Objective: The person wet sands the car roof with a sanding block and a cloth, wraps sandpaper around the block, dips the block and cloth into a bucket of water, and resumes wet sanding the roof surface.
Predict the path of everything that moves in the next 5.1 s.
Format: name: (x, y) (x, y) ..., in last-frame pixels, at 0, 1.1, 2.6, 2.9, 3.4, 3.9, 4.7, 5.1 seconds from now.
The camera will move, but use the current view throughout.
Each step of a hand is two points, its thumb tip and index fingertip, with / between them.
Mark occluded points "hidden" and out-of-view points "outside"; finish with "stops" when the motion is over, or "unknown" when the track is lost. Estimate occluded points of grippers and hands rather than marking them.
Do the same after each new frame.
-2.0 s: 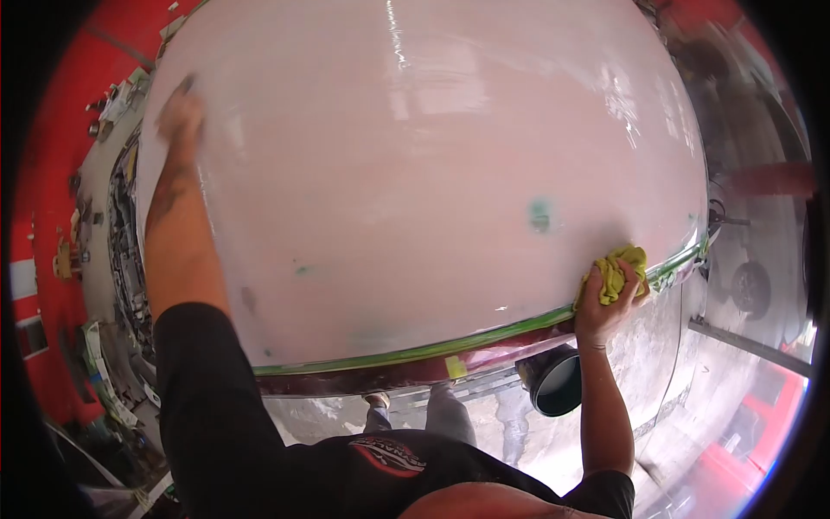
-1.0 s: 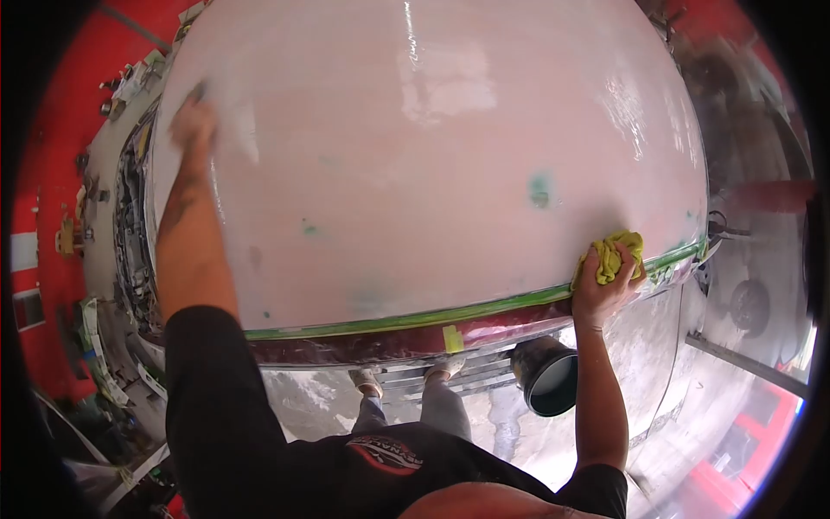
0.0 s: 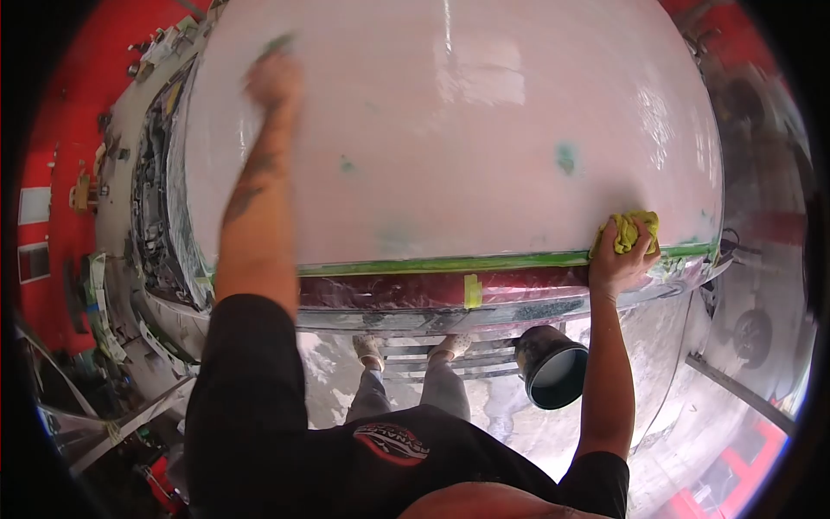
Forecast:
green sanding block with dark sandpaper: (276, 49) (563, 187) (201, 147) (214, 141) (204, 170) (211, 77) (234, 134) (266, 8)
yellow cloth: (632, 234) (634, 231) (497, 232) (499, 232) stops
left hand: (288, 63)/(281, 55) (531, 204)/(541, 188) (206, 172)/(201, 151) (207, 167)/(207, 143) (199, 178)/(197, 154) (206, 98)/(207, 80) (218, 134)/(229, 110) (255, 23)/(260, 7)
right hand: (613, 220)/(636, 217) (612, 217)/(636, 216) (472, 228)/(496, 215) (476, 232)/(497, 220) (479, 236)/(498, 221) stops

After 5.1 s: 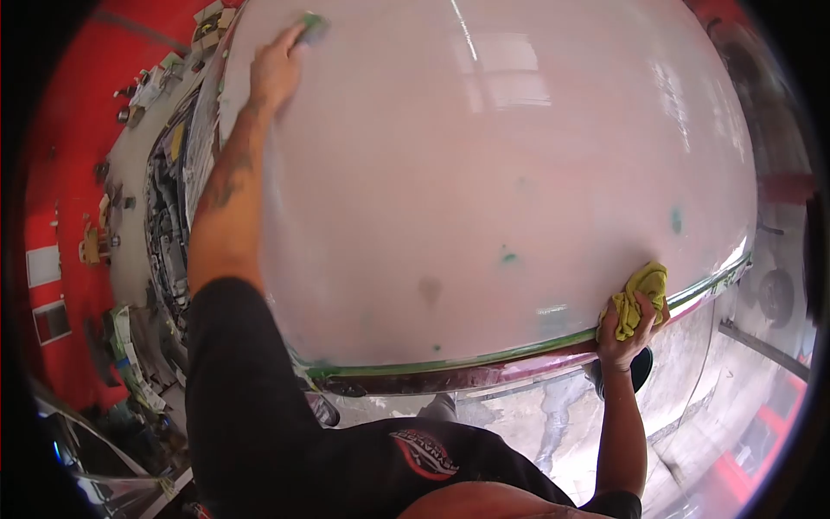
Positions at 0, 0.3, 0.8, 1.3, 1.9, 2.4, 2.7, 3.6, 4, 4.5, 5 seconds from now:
green sanding block with dark sandpaper: (309, 29) (346, 176) (408, 275) (312, 238) (311, 333) (275, 245) (255, 159) (276, 50) (332, 143) (452, 334) (548, 272)
left hand: (297, 49)/(300, 26) (316, 183)/(334, 160) (372, 278)/(382, 257) (308, 270)/(301, 243) (310, 339)/(295, 317) (279, 270)/(264, 244) (252, 185)/(247, 158) (269, 74)/(268, 56) (310, 167)/(323, 140) (421, 329)/(440, 307) (508, 282)/(526, 258)

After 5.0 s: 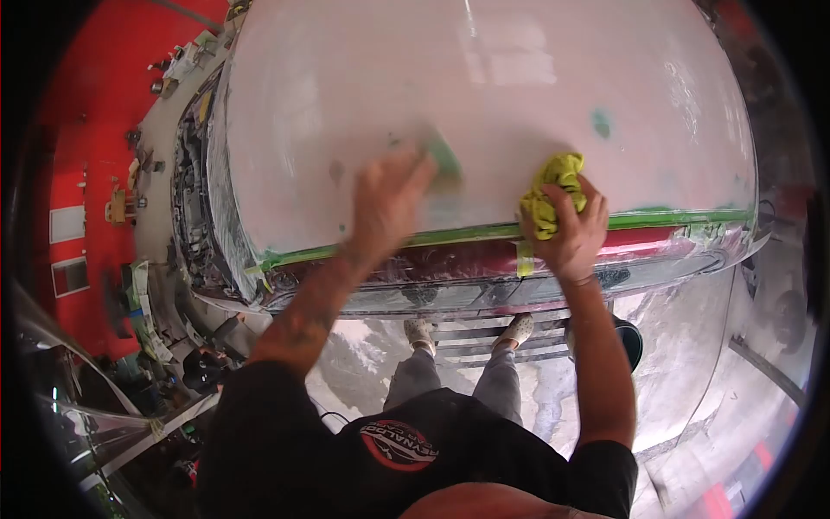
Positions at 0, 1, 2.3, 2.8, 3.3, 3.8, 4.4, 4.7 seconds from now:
green sanding block with dark sandpaper: (438, 161) (275, 31) (647, 40) (292, 90) (680, 154) (459, 186) (360, 107) (686, 110)
yellow cloth: (554, 193) (634, 189) (637, 185) (640, 190) (684, 205) (699, 201) stops
left hand: (398, 167)/(409, 144) (288, 33)/(276, 27) (638, 53)/(639, 45) (307, 96)/(300, 76) (651, 148)/(664, 138) (448, 210)/(465, 180) (373, 119)/(371, 87) (668, 121)/(677, 113)
right hand: (538, 204)/(557, 182) (616, 202)/(634, 177) (614, 200)/(634, 176) (615, 200)/(635, 179) (667, 193)/(687, 194) (689, 188)/(707, 190) stops

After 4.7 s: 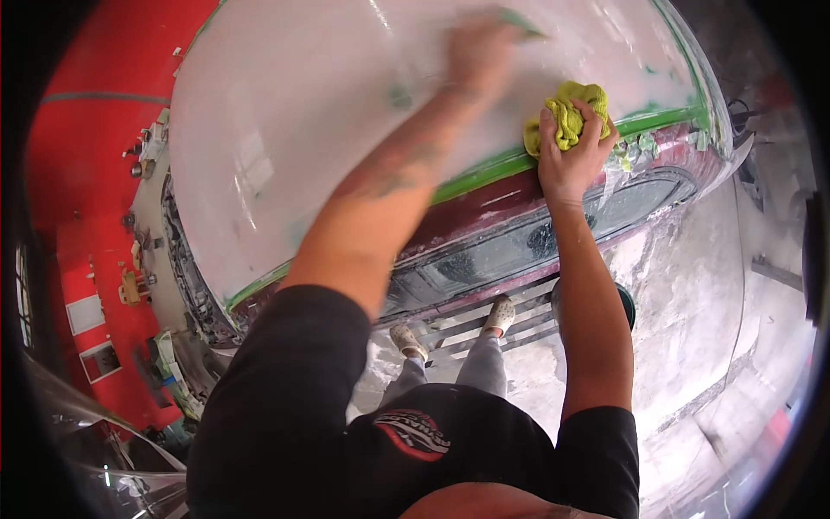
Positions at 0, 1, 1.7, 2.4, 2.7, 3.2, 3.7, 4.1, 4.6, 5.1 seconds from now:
green sanding block with dark sandpaper: (516, 25) outside (221, 119) (212, 338) (257, 390) (264, 412) (294, 426) (293, 429) (292, 435) (291, 439)
yellow cloth: (568, 117) (575, 126) (574, 125) (562, 93) (337, 169) (271, 313) stops
left hand: (499, 49)/(507, 35) outside (236, 128)/(234, 128) (218, 340)/(221, 335) (246, 396)/(253, 381) (257, 420)/(264, 408) (276, 439)/(277, 423) (284, 439)/(283, 425) (280, 448)/(268, 436) (285, 454)/(267, 438)
right hand: (545, 114)/(576, 101) (544, 124)/(567, 103) (545, 118)/(568, 101) (512, 92)/(552, 75) (308, 171)/(296, 124) (277, 421)/(278, 411) (307, 424)/(297, 409) (308, 434)/(292, 416) (304, 433)/(285, 408) (282, 428)/(281, 410)

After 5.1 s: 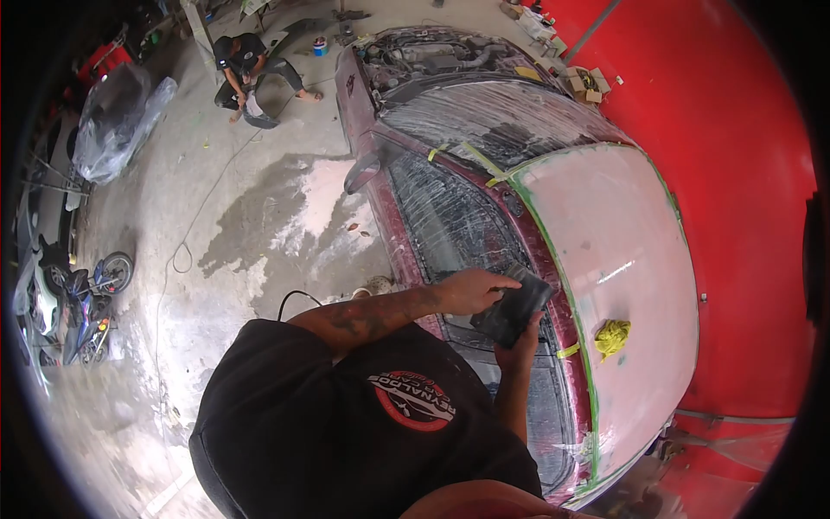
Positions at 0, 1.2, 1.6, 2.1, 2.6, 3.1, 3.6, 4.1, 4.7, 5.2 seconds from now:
green sanding block with dark sandpaper: (514, 308) (504, 268) (502, 278) (500, 273) (496, 285) (487, 277) (483, 281) (480, 280) stops
left hand: (499, 296)/(521, 284) (482, 270)/(494, 248) (481, 283)/(490, 256) (484, 269)/(479, 264) (475, 279)/(475, 271) (470, 267)/(470, 266) (469, 264)/(470, 263) (465, 259)/(465, 264) (460, 255)/(462, 258) (453, 262)/(467, 246)
right hand: (537, 310)/(522, 292) (513, 293)/(520, 272) (504, 296)/(503, 288) (499, 297)/(507, 291) (487, 304)/(497, 312) (479, 307)/(490, 307) (478, 307)/(485, 313) (481, 302)/(484, 312) (477, 304)/(480, 312) (481, 300)/(480, 298)

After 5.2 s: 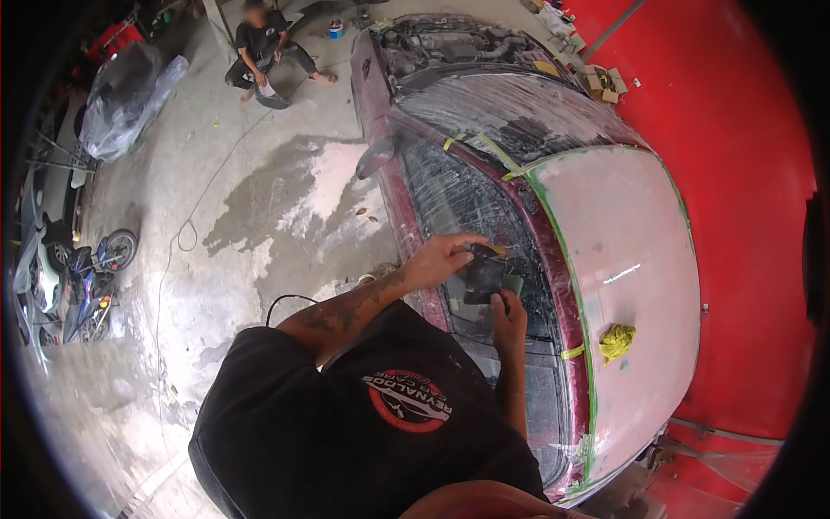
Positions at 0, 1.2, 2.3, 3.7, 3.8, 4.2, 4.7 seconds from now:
green sanding block with dark sandpaper: (488, 275) (502, 285) (503, 281) (436, 476) (429, 471) (405, 447) hidden
yellow cloth: (616, 341) (616, 341) (616, 341) (615, 325) (598, 367) (436, 461) hidden
left hand: (468, 257)/(483, 242) (500, 285)/(519, 245) (505, 283)/(525, 243) (608, 353)/(625, 342) (594, 390)/(611, 386) (436, 454)/(437, 463) (418, 419)/(419, 420)
right hand: (493, 297)/(492, 294) (505, 289)/(519, 258) (509, 287)/(514, 264) (440, 473)/(438, 476) (431, 469)/(427, 471) (410, 445)/(404, 443) (410, 416)/(407, 413)

